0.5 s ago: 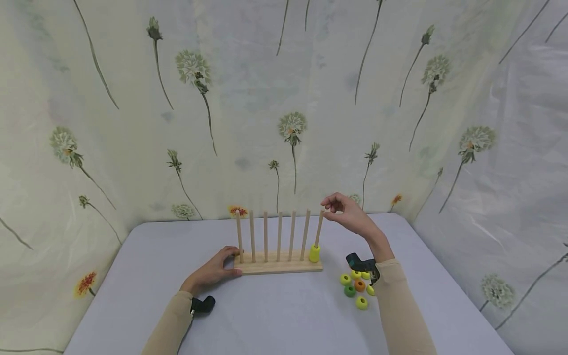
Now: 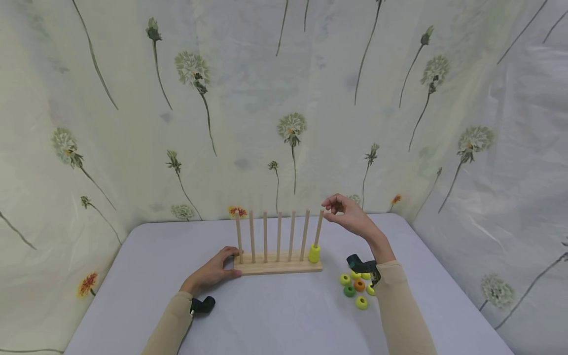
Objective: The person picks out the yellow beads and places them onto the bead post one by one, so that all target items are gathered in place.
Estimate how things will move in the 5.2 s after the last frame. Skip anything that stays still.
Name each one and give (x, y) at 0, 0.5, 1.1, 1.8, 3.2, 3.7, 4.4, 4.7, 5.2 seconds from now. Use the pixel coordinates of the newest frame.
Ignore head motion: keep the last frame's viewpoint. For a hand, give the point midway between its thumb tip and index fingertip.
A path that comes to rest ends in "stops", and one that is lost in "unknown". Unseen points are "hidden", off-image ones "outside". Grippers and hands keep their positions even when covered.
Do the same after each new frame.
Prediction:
yellow bead: (371, 290) (371, 290) (371, 290) (371, 290) (371, 290) (371, 289) (375, 280) (372, 273) (361, 263)
right hand: (333, 209) (339, 213) (353, 230) (370, 256) (378, 284) (377, 286) (380, 276) (377, 270) (366, 260)

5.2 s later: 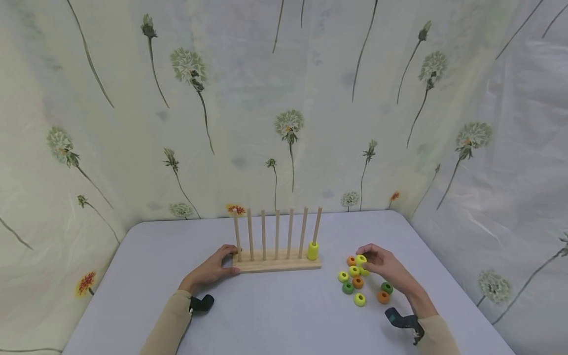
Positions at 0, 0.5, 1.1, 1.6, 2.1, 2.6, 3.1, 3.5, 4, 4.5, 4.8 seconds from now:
yellow bead: (360, 260) (349, 245) (341, 218) (333, 205) (324, 202) (321, 204) (321, 206) (321, 207) (314, 243) stops
right hand: (365, 256) (355, 242) (347, 216) (340, 205) (331, 201) (329, 203) (328, 205) (328, 206) (328, 207) (330, 207) (335, 209)

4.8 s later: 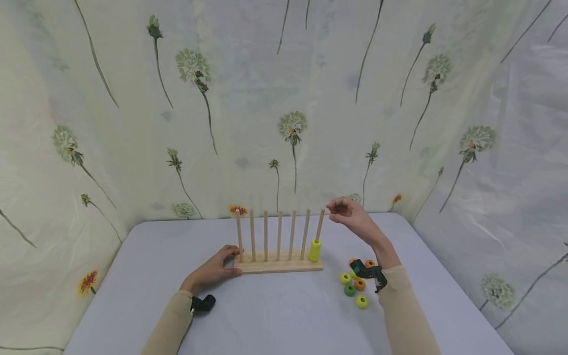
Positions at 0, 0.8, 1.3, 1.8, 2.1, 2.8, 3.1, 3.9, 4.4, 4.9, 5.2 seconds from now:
right hand: (337, 210) (355, 229) (366, 252) (371, 270) (369, 279) (366, 291) (366, 295) (364, 297) (363, 297) (363, 294) (363, 289)

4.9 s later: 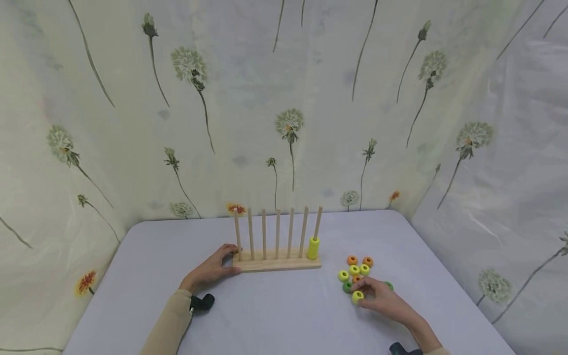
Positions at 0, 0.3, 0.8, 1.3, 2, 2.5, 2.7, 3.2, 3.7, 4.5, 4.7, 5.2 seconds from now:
yellow bead: (357, 297) (356, 293) (352, 281) (349, 262) (341, 228) (335, 212) (333, 209) (327, 202) (323, 202) (316, 237) stops
right hand: (361, 291) (361, 286) (358, 275) (355, 257) (347, 226) (341, 210) (340, 206) (333, 200) stops

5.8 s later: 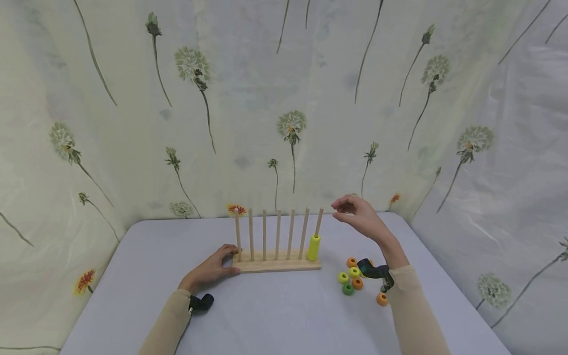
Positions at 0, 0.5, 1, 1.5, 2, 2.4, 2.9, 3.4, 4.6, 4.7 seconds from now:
right hand: (342, 210) (354, 223) (369, 242) (375, 254) (377, 264) (375, 266) (373, 266) stops

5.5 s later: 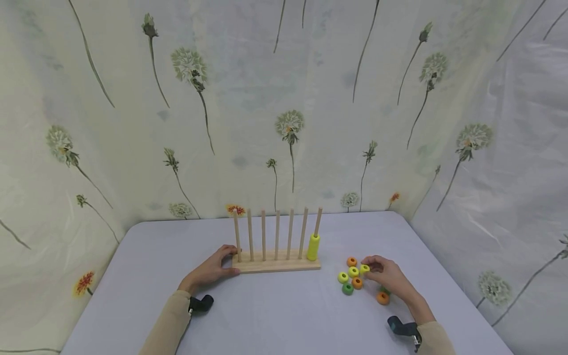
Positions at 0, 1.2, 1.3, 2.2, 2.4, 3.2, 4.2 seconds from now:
yellow bead: (365, 268) (345, 251) (344, 246) (334, 212) (332, 209) (323, 205) (321, 205)
right hand: (371, 265) (351, 247) (351, 243) (341, 210) (339, 208) (331, 204) (328, 204)

